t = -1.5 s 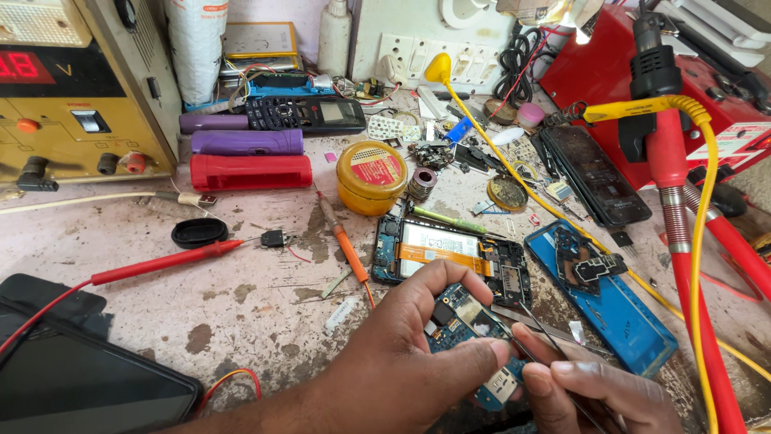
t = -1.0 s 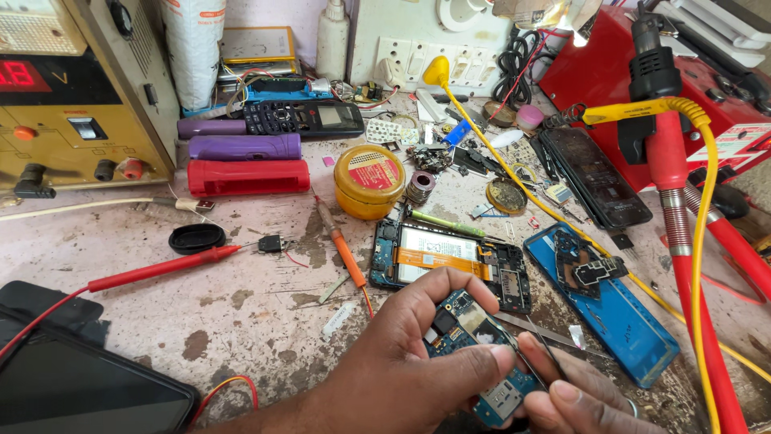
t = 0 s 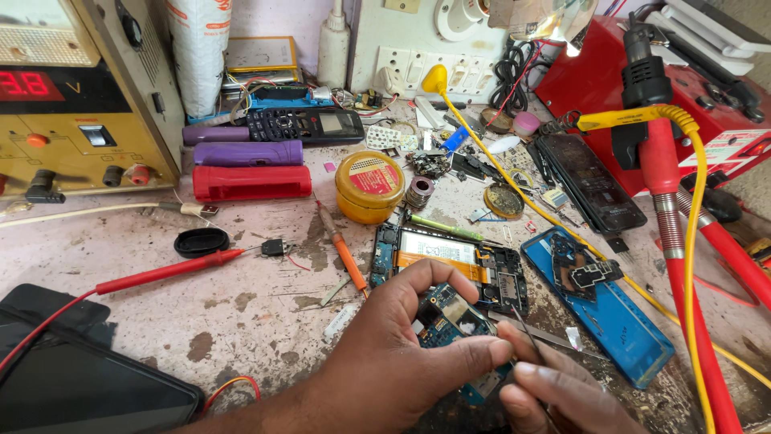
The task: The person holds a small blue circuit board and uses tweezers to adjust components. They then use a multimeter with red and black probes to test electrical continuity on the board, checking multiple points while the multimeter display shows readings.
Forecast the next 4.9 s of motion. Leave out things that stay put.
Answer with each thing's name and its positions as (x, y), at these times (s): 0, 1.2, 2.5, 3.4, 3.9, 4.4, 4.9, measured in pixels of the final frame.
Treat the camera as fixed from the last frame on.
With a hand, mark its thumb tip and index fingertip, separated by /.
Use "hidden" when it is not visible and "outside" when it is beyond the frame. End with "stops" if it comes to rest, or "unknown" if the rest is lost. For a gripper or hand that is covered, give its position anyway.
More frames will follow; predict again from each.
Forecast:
small blue circuit board: (460, 335) (444, 307) (432, 279) (424, 280) (422, 282) (443, 307) (426, 273)
black tweezers: (532, 356) (553, 351) (508, 323) (497, 317) (489, 309) (511, 283) (508, 311)
left hand: (495, 350)/(475, 301) (482, 327)/(468, 274) (477, 313)/(470, 266) (456, 304)/(446, 249) (445, 292)/(441, 248) (465, 302)/(460, 259) (467, 301)/(451, 235)
right hand: (505, 390)/(524, 365) (554, 422)/(520, 368) (482, 317)/(472, 296) (466, 308)/(456, 291) (460, 298)/(452, 288) (491, 283)/(477, 281) (478, 305)/(469, 284)

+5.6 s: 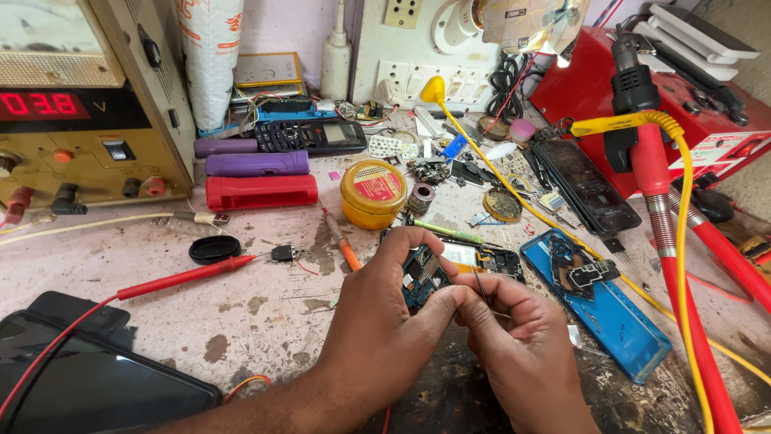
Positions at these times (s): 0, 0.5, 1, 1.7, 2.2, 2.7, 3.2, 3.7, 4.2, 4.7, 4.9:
small blue circuit board: (425, 280) (424, 282) (433, 283) (451, 293) (453, 296) (481, 287) (480, 289) (469, 283) (470, 292) (470, 284) (467, 291)
black tweezers: (484, 297) (486, 295) (499, 298) (515, 303) (513, 303) (519, 306) (519, 297) (526, 299) (519, 296) (531, 298) (555, 299)
left hand: (456, 289)/(436, 250) (460, 287)/(438, 253) (476, 292)/(450, 256) (461, 304)/(447, 249) (466, 314)/(459, 255) (486, 323)/(493, 247) (485, 324)/(495, 251) (468, 303)/(488, 248) (478, 309)/(499, 263) (473, 301)/(491, 255) (469, 309)/(490, 271)
right hand: (463, 295)/(450, 286) (468, 287)/(476, 287) (475, 294)/(480, 283) (503, 292)/(486, 286) (489, 297)/(481, 294) (496, 292)/(488, 290) (503, 294)/(484, 293) (500, 295)/(491, 303) (511, 298)/(491, 292) (506, 297)/(496, 301) (532, 280)/(525, 297)

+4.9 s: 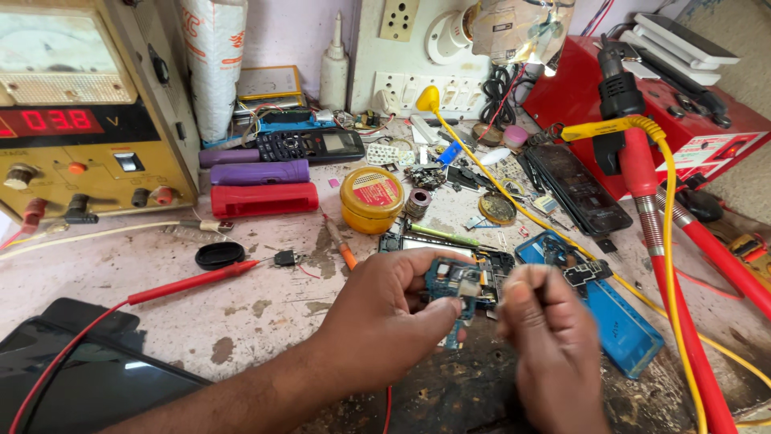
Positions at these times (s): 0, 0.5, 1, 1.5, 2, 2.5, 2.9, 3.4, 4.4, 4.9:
small blue circuit board: (453, 292) (452, 284) (456, 285) (454, 289) (450, 283) (456, 290) (437, 276) (432, 273) (473, 285) (481, 283)
black tweezers: (537, 297) (525, 321) (529, 325) (534, 313) (529, 313) (531, 314) (538, 293) (530, 233) (541, 308) (546, 310)
left hand: (455, 308)/(475, 272) (457, 295)/(473, 257) (459, 300)/(474, 263) (456, 302)/(474, 265) (455, 297)/(471, 259) (460, 307)/(479, 271) (446, 289)/(450, 253) (444, 301)/(441, 240) (453, 282)/(476, 248) (454, 283)/(483, 248)
right hand: (515, 279)/(510, 296) (490, 298)/(493, 297) (495, 306)/(495, 302) (492, 297)/(493, 295) (488, 294)/(484, 299) (489, 293)/(494, 292) (502, 282)/(497, 288) (500, 233)/(498, 219) (523, 300)/(509, 276) (533, 303)/(518, 274)

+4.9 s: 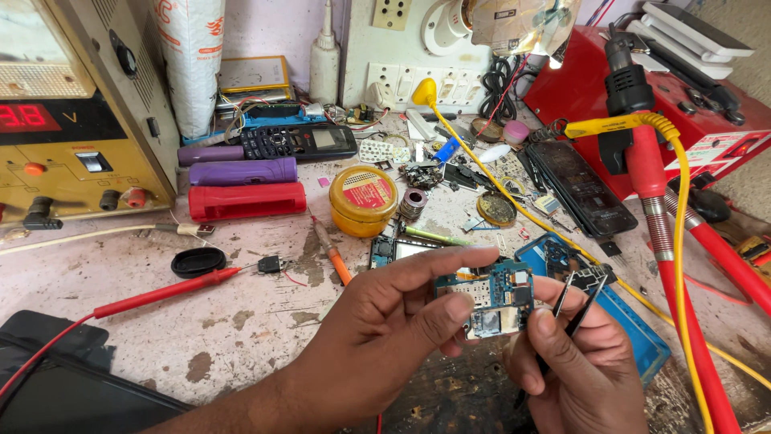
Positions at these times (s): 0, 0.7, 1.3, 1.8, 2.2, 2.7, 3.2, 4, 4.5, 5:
small blue circuit board: (487, 300) (483, 300) (498, 302) (500, 310) (500, 311) (507, 309) (460, 297) (450, 339) (453, 337) (489, 343)
black tweezers: (557, 328) (555, 329) (570, 339) (571, 343) (573, 345) (574, 350) (524, 341) (498, 336) (560, 372) (643, 419)
left hand: (459, 306)/(491, 263) (464, 303)/(487, 257) (481, 323)/(489, 260) (493, 357)/(498, 268) (493, 364)/(496, 269) (501, 367)/(510, 259) (468, 341)/(471, 263) (452, 383)/(427, 324) (444, 371)/(444, 300) (452, 365)/(438, 298)
right hand: (543, 320)/(526, 287) (531, 318)/(524, 288) (556, 341)/(542, 280) (562, 358)/(543, 288) (560, 362)/(542, 290) (544, 362)/(568, 279) (484, 334)/(508, 266) (482, 334)/(482, 283) (471, 327)/(477, 299) (658, 258)/(660, 246)

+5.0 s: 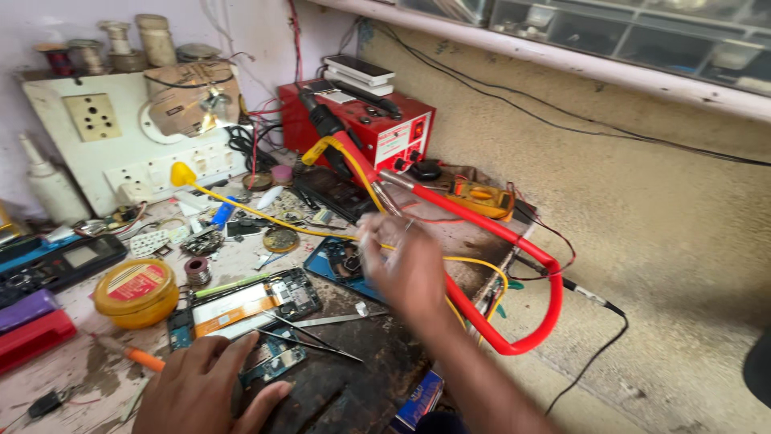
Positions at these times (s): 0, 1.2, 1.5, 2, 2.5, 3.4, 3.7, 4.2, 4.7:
yellow multimeter: (482, 197) (446, 102) (258, 265) (231, 323) (227, 360) (207, 292) (218, 293) stops
red and black probe leads: (548, 241) (548, 241) (548, 241) (548, 241) (450, 259) (436, 266) stops
left hand: (280, 387)/(252, 337) (281, 336)/(259, 300) (218, 317)/(225, 267) (202, 301)/(182, 252) (198, 297)/(232, 290) (164, 273)/(179, 241) (190, 288)/(185, 240) (194, 289)/(184, 237) (174, 282)/(181, 241)
right hand: (363, 232)/(365, 223) (427, 145)/(474, 86) (240, 308)/(278, 218) (248, 293)/(241, 266) (262, 307)/(258, 285) (214, 300)/(201, 274) (221, 297)/(244, 306) (225, 292)/(238, 308) (227, 291)/(240, 294)

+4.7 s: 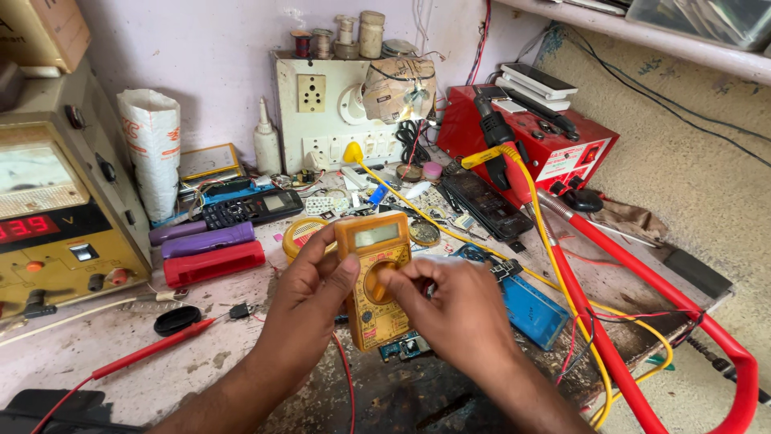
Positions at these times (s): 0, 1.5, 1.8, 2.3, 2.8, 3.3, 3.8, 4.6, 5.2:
yellow multimeter: (377, 280) (343, 321) (339, 318) (346, 316) (265, 242) (242, 252) (236, 256) (198, 271) (198, 271)
red and black probe leads: (608, 317) (608, 317) (608, 317) (608, 317) (527, 293) (554, 293) (515, 363) (406, 275) (429, 204)
left hand: (352, 262)/(355, 227) (319, 234)/(360, 256) (321, 234)/(359, 260) (338, 244)/(353, 255) (254, 183)/(257, 188) (235, 196)/(231, 198) (234, 205)/(220, 204) (448, 315)/(426, 211) outside/(11, 113)
right hand: (388, 281)/(394, 285) (351, 331)/(356, 310) (340, 326)/(361, 310) (345, 323)/(366, 313) (565, 322)/(552, 296) (571, 260)/(570, 244) (570, 225)/(572, 215) (433, 212)/(388, 166) (502, 251)/(507, 213)

